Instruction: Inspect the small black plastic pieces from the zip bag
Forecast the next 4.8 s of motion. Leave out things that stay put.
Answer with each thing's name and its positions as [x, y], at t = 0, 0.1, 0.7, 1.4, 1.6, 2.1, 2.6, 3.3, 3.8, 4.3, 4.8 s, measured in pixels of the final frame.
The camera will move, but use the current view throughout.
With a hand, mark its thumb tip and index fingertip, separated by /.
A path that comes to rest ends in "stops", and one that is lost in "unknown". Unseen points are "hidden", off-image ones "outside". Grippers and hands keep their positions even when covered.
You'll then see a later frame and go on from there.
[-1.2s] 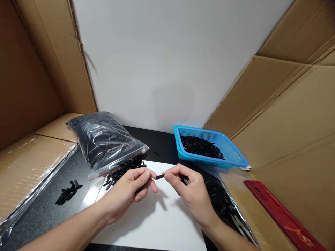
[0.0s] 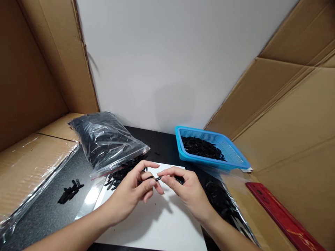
small bunch of black plastic pieces: [144, 176] [144, 174] [142, 179] [140, 186] [146, 182] hidden hidden [143, 189] [145, 192] [141, 190] [141, 191]
left hand: [158, 175]/[160, 170] [156, 173]/[159, 169] [161, 176]/[153, 182] [160, 181]/[154, 185] [154, 187]/[157, 178] [159, 177]/[157, 178] [159, 175]/[156, 177] [156, 177]/[157, 176] [159, 174]/[156, 177] [157, 173]/[158, 183] [156, 169]/[157, 177]
right hand: [161, 176]/[158, 176] [162, 175]/[159, 176] [166, 170]/[171, 182] [161, 177]/[157, 178] [164, 175]/[160, 175] [166, 173]/[166, 180] [173, 163]/[177, 180] [163, 174]/[159, 175] [164, 175]/[159, 175] [163, 176]/[159, 176] [166, 169]/[166, 176]

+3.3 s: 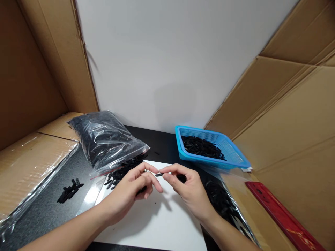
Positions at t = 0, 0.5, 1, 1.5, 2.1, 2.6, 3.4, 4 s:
handful of black plastic pieces: [181, 178] [183, 179] [183, 181] [183, 176] [180, 184] [179, 181] [181, 181] [179, 187]
left hand: [155, 176]/[156, 175] [158, 173]/[156, 177] [156, 172]/[157, 182] [155, 168]/[157, 177] [156, 174]/[161, 168] [155, 176]/[159, 166] [152, 184]/[158, 180] [160, 180]/[155, 190]
right hand: [163, 173]/[159, 174] [163, 174]/[159, 175] [163, 175]/[159, 175] [166, 168]/[165, 176] [172, 164]/[174, 179] [160, 177]/[157, 179] [162, 173]/[161, 177] [158, 182]/[156, 186]

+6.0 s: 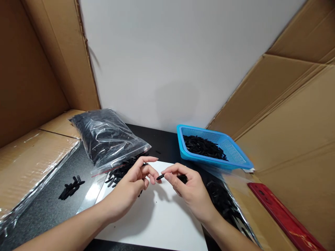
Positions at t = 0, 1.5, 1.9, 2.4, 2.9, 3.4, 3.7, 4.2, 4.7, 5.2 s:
handful of black plastic pieces: [182, 178] [175, 184] [177, 181] [174, 187] [175, 179] [178, 179] [190, 177] [206, 178] [195, 189] [192, 196]
small black plastic piece: hidden [157, 177] [158, 179] [160, 180] [159, 180] [163, 181] [162, 180] hidden hidden hidden
left hand: [148, 189]/[157, 162] [156, 171]/[150, 172] [159, 174]/[152, 175] [164, 179]/[159, 177] [162, 178]/[157, 177] [164, 183]/[154, 179] [161, 183]/[155, 180] [195, 184]/[199, 182] [170, 180]/[178, 184] [173, 187]/[177, 186]
right hand: [164, 172]/[162, 177] [159, 178]/[159, 180] [160, 174]/[165, 182] [161, 172]/[161, 179] [160, 172]/[161, 179] [164, 173]/[164, 181] [181, 158]/[179, 157] [205, 158]/[194, 146] [189, 166]/[182, 161] [183, 171]/[173, 167]

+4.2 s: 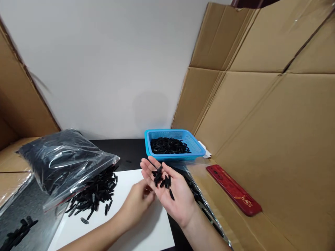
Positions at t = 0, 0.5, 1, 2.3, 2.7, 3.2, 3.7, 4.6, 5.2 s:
handful of black plastic pieces: [163, 181] [153, 195] [148, 203] [147, 207] [159, 159] hidden hidden hidden hidden
handful of black plastic pieces: hidden hidden hidden hidden hidden hidden [100, 193] [110, 201] [113, 203]
left hand: [157, 189]/[161, 186] [127, 194]/[135, 195] [133, 199]/[138, 197] [126, 198]/[126, 205] [98, 175]/[101, 177] [62, 226]/[69, 225] [90, 231]/[101, 238] [117, 190]/[118, 191] [118, 186]/[124, 185]
right hand: [160, 163]/[150, 155] [148, 174]/[139, 171] [141, 181]/[131, 180] [135, 187]/[131, 194] [156, 149]/[159, 160] [143, 150]/[141, 156] [94, 199]/[94, 194] [136, 190]/[129, 177] [140, 193]/[136, 190]

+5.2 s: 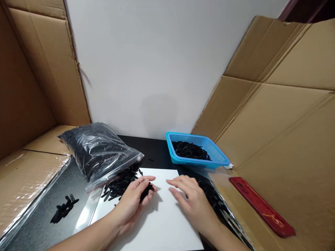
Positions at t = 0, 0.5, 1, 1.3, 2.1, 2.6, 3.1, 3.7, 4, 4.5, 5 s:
handful of black plastic pieces: [146, 192] [144, 197] [148, 201] [149, 201] [148, 201] [149, 201] [147, 197] [146, 198] [146, 197] [146, 197] [144, 192]
left hand: [151, 177]/[155, 177] [151, 180]/[156, 188] [159, 184]/[156, 196] [159, 185]/[157, 197] [160, 187]/[160, 198] [160, 187]/[159, 200] [154, 183]/[160, 185] [152, 184]/[159, 184] [154, 185]/[157, 184] [157, 183]/[156, 184] [155, 182]/[155, 188]
right hand: [170, 187]/[165, 183] [159, 187]/[163, 190] [162, 185]/[165, 198] [161, 188]/[161, 189] [164, 188]/[162, 191] [164, 187]/[166, 197] [170, 180]/[169, 183] [162, 187]/[159, 194] [158, 194]/[155, 192] [162, 187]/[161, 190] [162, 183]/[163, 189]

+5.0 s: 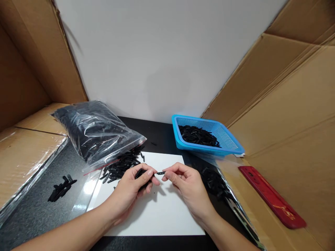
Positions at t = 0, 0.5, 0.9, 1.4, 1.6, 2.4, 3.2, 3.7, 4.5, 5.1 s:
handful of black plastic pieces: [142, 178] [142, 177] [142, 177] [142, 183] [141, 179] [141, 178] [146, 186] [148, 198] [149, 179] [146, 180]
small bunch of black plastic pieces: hidden [174, 178] [177, 181] [182, 184] [183, 181] [176, 186] [180, 181] [175, 184] [183, 179] [177, 182]
left hand: [155, 168]/[155, 174] [159, 173]/[154, 177] [160, 176]/[156, 178] [152, 170]/[156, 169] [155, 170]/[155, 172] [160, 181]/[148, 181] [153, 169]/[161, 167] [160, 180]/[162, 164] [163, 179]/[158, 177] [161, 175]/[155, 178]
right hand: [163, 170]/[164, 175] [172, 167]/[172, 174] [158, 181]/[155, 183] [163, 177]/[159, 179] [164, 174]/[163, 179] [156, 185]/[154, 178] [163, 175]/[165, 182] [157, 181]/[152, 180] [166, 171]/[164, 176] [172, 165]/[171, 177]

